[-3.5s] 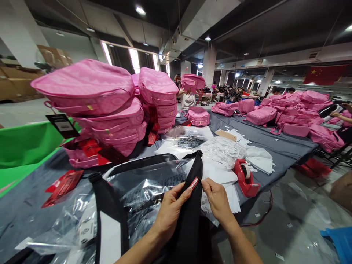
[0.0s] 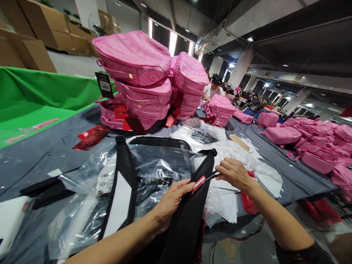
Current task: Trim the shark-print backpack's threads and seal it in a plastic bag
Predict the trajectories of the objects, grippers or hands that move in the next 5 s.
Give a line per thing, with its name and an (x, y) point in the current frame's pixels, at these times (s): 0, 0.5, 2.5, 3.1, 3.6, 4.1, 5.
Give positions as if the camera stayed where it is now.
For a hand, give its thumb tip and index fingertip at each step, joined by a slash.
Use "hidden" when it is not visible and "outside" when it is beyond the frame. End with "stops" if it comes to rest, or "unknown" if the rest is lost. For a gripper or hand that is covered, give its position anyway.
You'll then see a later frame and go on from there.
black and white backpack: (155, 219) (156, 215) hidden (151, 229) (149, 232) (148, 234) (148, 235)
black thread snips: (214, 175) (212, 174) (208, 184) (205, 191) (204, 194) stops
left hand: (201, 184)/(197, 189) (201, 177)/(200, 183) unknown
right hand: (215, 180)/(218, 172) (214, 179)/(213, 169) (209, 188)/(211, 178) (206, 194)/(209, 183) (204, 198)/(209, 185) stops

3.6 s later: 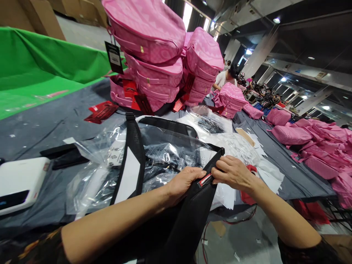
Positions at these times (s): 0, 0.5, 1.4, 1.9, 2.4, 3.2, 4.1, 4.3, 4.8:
black and white backpack: (157, 205) (156, 207) (155, 207) (155, 208) (155, 200) (162, 194) (162, 194) (162, 195) (165, 196)
black thread snips: (210, 180) (210, 181) (211, 181) (207, 183) (209, 211) (212, 191) (210, 187) (209, 187) (235, 196)
left hand: (211, 174)/(201, 182) (210, 174)/(205, 183) (210, 174)/(206, 184) (211, 175)/(201, 183) (208, 164)/(203, 178) (210, 189)/(210, 183) (210, 192)/(207, 193) (210, 192)/(209, 191) (214, 195)/(212, 189)
right hand: (210, 184)/(214, 173) (211, 186)/(214, 174) (212, 186)/(215, 174) (208, 186)/(212, 176) (213, 220)/(213, 216) (213, 198)/(212, 193) (212, 192)/(212, 188) (212, 192)/(211, 190) (237, 198)/(226, 203)

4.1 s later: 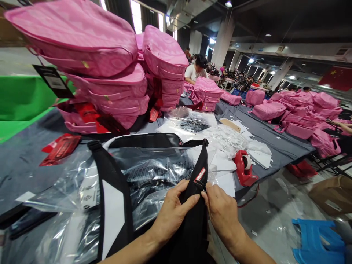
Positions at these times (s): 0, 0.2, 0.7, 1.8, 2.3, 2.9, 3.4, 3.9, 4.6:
black thread snips: (202, 188) (201, 188) (227, 187) (227, 171) (216, 177) (215, 178) (230, 169) (214, 177) (223, 168)
left hand: (202, 194)/(201, 195) (202, 194)/(202, 192) (205, 196)/(204, 189) (205, 204)/(210, 188) (203, 200)/(205, 182) (204, 203)/(206, 185) (203, 202)/(205, 184) (204, 202)/(205, 184) (201, 198)/(204, 182)
right hand: (204, 192)/(205, 187) (204, 192)/(205, 190) (228, 189)/(220, 197) (228, 177)/(227, 181) (218, 180)/(223, 192) (218, 179)/(225, 191) (232, 167)/(226, 182) (215, 179)/(220, 186) (227, 173)/(227, 183)

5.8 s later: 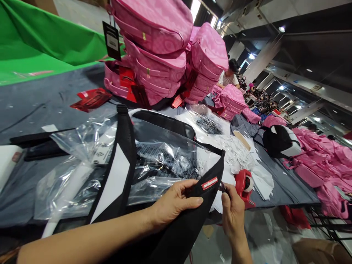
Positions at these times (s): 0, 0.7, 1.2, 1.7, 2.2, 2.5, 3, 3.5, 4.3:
black and white backpack: (149, 202) (144, 205) (143, 204) (143, 206) (145, 205) (145, 204) (145, 203) (143, 196) (142, 188)
black thread snips: (222, 188) (207, 197) (207, 197) (207, 196) (218, 198) (209, 198) (208, 197) (245, 224) hidden
left hand: (206, 201)/(208, 190) (205, 200)/(208, 197) (205, 198)/(205, 200) (205, 200)/(208, 198) (206, 200)/(207, 193) (205, 198)/(204, 197) (205, 200)/(204, 199) unknown
right hand: (222, 192)/(217, 189) (206, 205)/(208, 202) (206, 202)/(206, 202) (208, 203)/(210, 204) (218, 204)/(211, 203) (207, 205)/(210, 202) (207, 202)/(209, 202) (241, 225)/(237, 223) (212, 227)/(209, 233)

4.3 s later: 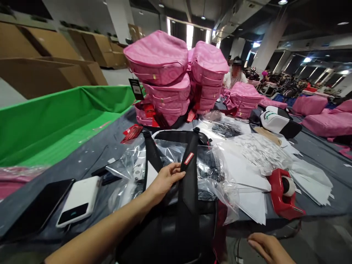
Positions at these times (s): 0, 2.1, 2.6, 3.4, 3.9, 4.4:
black and white backpack: (172, 198) (171, 157) stops
white tissue paper sheet: hidden hidden (248, 202) (235, 260) (222, 253) (211, 224)
red hang tags: (221, 224) (180, 230) (188, 224) (182, 231) (187, 214) (181, 235)
left hand: (188, 171)/(186, 166) (162, 258)/(170, 235) (189, 219)/(188, 222) (236, 229)/(232, 236) (192, 208)/(187, 199) (181, 227)/(184, 217)
right hand: (250, 236)/(249, 243) (245, 197)/(250, 196) (246, 191)/(251, 197) (243, 228)/(244, 225) (214, 219)/(218, 226) (204, 203)/(209, 207)

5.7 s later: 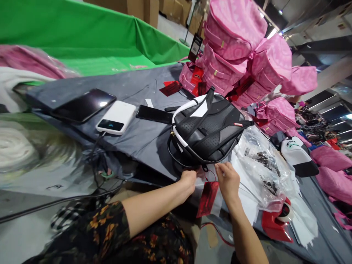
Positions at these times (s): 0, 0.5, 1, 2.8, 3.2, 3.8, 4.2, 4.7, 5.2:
white tissue paper sheet: (206, 183) (194, 181) (200, 178) (200, 193) (202, 196) (206, 195) (201, 189) stops
red hang tags: (207, 199) (192, 195) hidden (193, 204) (196, 206) (200, 209) (196, 207) (192, 206) (193, 204)
left hand: (201, 168)/(200, 169) (198, 169)/(197, 171) (200, 169)/(198, 170) (197, 176)/(200, 177) (203, 180)/(204, 182) (210, 180)/(205, 182) (211, 179)/(207, 174) (206, 176)/(204, 177) (207, 174)/(203, 174)
right hand: (215, 166)/(214, 168) (201, 173)/(198, 166) (207, 171)/(207, 167) (279, 218)/(274, 219) (290, 226)/(287, 235) (251, 201)/(245, 208) (206, 172)/(208, 176) (207, 176)/(204, 176) (206, 172)/(206, 179)

